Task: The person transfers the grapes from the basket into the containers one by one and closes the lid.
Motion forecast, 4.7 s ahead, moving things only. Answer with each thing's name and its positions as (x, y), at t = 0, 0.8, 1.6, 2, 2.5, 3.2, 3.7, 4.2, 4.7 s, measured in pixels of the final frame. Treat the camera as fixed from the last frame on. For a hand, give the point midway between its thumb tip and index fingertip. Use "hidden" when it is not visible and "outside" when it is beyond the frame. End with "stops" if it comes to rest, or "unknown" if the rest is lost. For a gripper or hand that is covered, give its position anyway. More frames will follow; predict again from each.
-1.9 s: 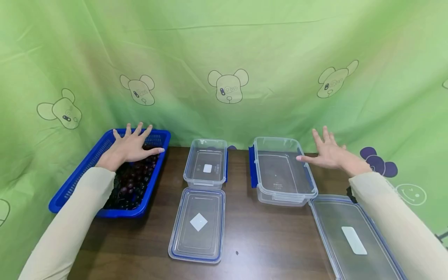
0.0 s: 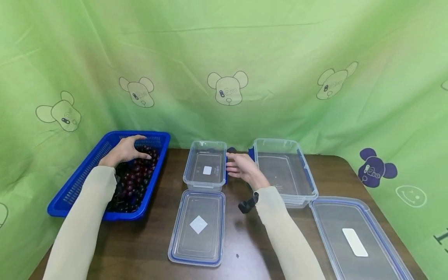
red grape bunch: (146, 159) (148, 156) (149, 158) (148, 158) (147, 154) (142, 144) (147, 134) (169, 133) (187, 136)
left hand: (160, 146) (164, 151) (162, 156) (162, 156) (160, 149) (154, 137) (157, 126) (178, 124) (194, 127)

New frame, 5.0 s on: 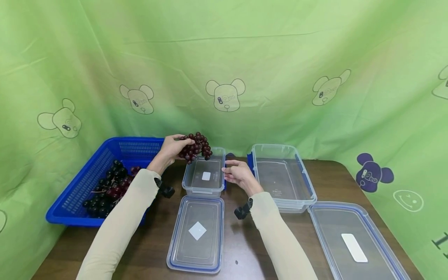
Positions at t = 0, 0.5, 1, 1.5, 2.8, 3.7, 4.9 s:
red grape bunch: (195, 146) (202, 150) (208, 157) (207, 164) (208, 173) (205, 175) (205, 175)
left hand: (202, 138) (209, 142) (217, 149) (219, 158) (220, 175) (211, 154) (153, 158)

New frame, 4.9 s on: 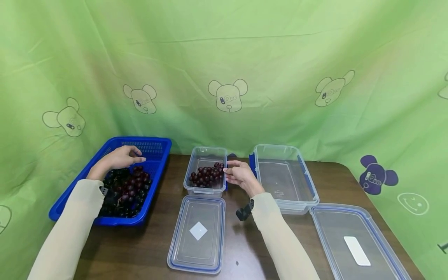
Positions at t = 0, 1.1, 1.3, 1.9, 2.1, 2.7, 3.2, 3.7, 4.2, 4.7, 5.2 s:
red grape bunch: (134, 184) (134, 184) (134, 184) (134, 185) (134, 185) (136, 182) (137, 182) (137, 181) (136, 176) (137, 168) (138, 150)
left hand: (155, 157) (156, 172) (157, 175) (162, 172) (162, 171) (160, 176) (157, 174) (160, 173) (157, 159) (153, 148) (150, 131)

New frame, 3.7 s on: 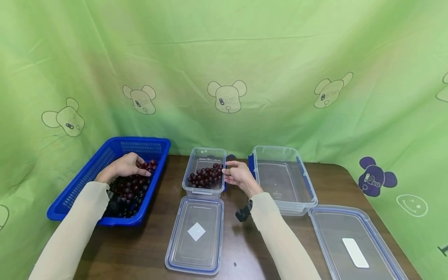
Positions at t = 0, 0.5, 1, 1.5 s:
red grape bunch: (134, 180) (133, 176) (135, 168) (136, 150)
left hand: (158, 173) (155, 159) (152, 149) (149, 131)

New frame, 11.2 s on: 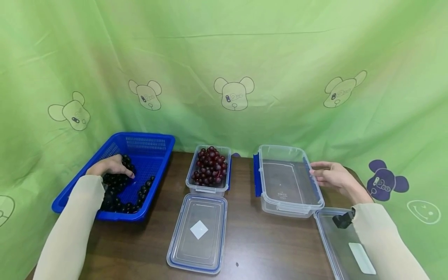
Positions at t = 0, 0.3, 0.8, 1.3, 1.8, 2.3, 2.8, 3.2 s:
black grape bunch: (118, 177) (118, 178) (119, 178) (121, 177) (127, 171) (135, 157) (149, 145) (164, 137)
left hand: (139, 165) (137, 166) (137, 164) (139, 164) (146, 159) (152, 146) (162, 134) (177, 127)

